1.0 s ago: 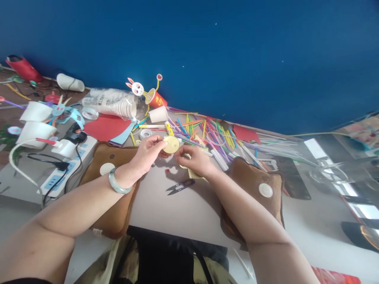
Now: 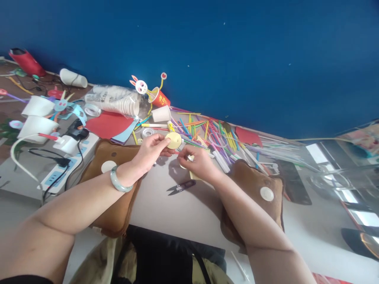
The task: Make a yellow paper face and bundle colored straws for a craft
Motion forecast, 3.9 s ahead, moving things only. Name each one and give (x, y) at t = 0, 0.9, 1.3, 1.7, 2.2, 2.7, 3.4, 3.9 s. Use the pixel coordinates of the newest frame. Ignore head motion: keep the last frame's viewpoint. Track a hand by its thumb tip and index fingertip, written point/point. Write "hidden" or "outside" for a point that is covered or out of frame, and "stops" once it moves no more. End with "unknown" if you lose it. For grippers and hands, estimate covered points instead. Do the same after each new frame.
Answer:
yellow paper circle face: (174, 140) (174, 146) (174, 148) (174, 149) (175, 150) (174, 151) (173, 149) (176, 148)
left hand: (175, 138)/(169, 141) (178, 151)/(175, 146) (179, 153)/(176, 148) (180, 156)/(180, 153) (180, 157)/(180, 154) (180, 152)/(173, 158) (177, 152)/(173, 155) (178, 156)/(178, 152)
right hand: (180, 158)/(181, 160) (186, 146)/(182, 145) (183, 148)/(182, 141) (183, 151)/(181, 141) (184, 151)/(183, 141) (183, 151)/(181, 143) (178, 151)/(180, 154) (182, 149)/(184, 154)

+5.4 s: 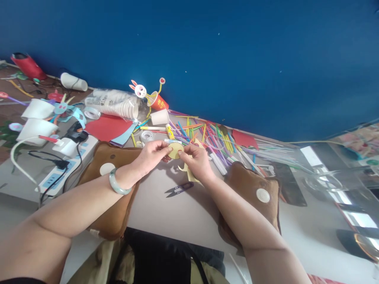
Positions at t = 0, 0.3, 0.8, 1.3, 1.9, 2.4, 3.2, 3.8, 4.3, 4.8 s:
yellow paper circle face: (175, 150) (176, 150) (175, 150) (176, 148) (175, 150) (175, 151) (172, 165) (170, 164) (170, 164) (171, 172)
black thread snips: (180, 189) (180, 189) (180, 189) (180, 189) (180, 189) (180, 189) (180, 189) (178, 189) (190, 196) (194, 173)
left hand: (176, 149)/(172, 151) (176, 149)/(173, 151) (177, 147)/(173, 151) (175, 144)/(173, 150) (175, 148)/(172, 151) (176, 147)/(172, 151) (167, 137)/(167, 136) (178, 158)/(178, 158) (170, 186)/(170, 176) (171, 202)/(172, 185)
right hand: (179, 151)/(181, 156) (180, 151)/(182, 156) (179, 152)/(180, 156) (180, 150)/(182, 155) (178, 151)/(180, 155) (178, 151)/(181, 155) (177, 163)/(180, 165) (183, 188)/(181, 181) (198, 198)/(189, 193) (200, 177)/(193, 169)

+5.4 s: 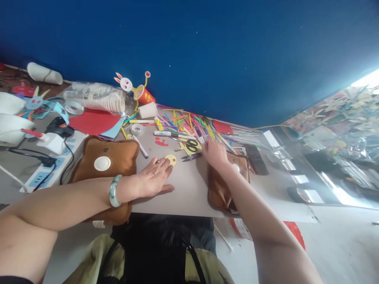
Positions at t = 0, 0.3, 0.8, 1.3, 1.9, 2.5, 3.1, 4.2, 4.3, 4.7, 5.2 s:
white marker pen: (203, 142) (193, 172) (199, 177) (195, 172) (191, 167) (188, 166) (186, 167) (190, 166) stops
black marker cap: hidden (179, 169) (180, 185) (178, 187) (173, 182) stops
left hand: (173, 186)/(172, 169) (181, 172)/(176, 163) (181, 190)/(173, 190) (175, 189)/(169, 188) (167, 185)/(173, 178) (168, 185)/(171, 178) stops
right hand: (203, 145)/(204, 145) (195, 173)/(191, 172) (196, 175)/(194, 178) unknown

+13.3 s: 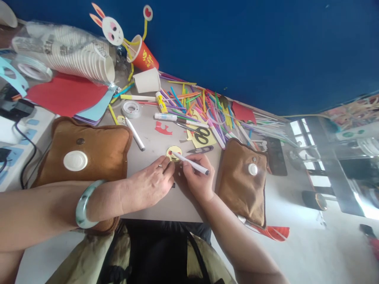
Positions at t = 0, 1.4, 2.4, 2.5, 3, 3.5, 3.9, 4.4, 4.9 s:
white marker pen: (191, 163) (190, 162) (202, 162) (201, 163) (198, 162) (199, 162) (202, 161) (219, 157) (214, 157)
left hand: (168, 183)/(170, 173) (168, 182)/(169, 175) (168, 182)/(164, 178) stops
right hand: (186, 162)/(185, 160) (185, 161)/(186, 162) (196, 160)/(198, 162) (194, 160)/(196, 162) (193, 159)/(194, 162) (194, 159)/(196, 161) (197, 159)/(199, 160) (216, 153)/(219, 157) (212, 152)/(210, 153)

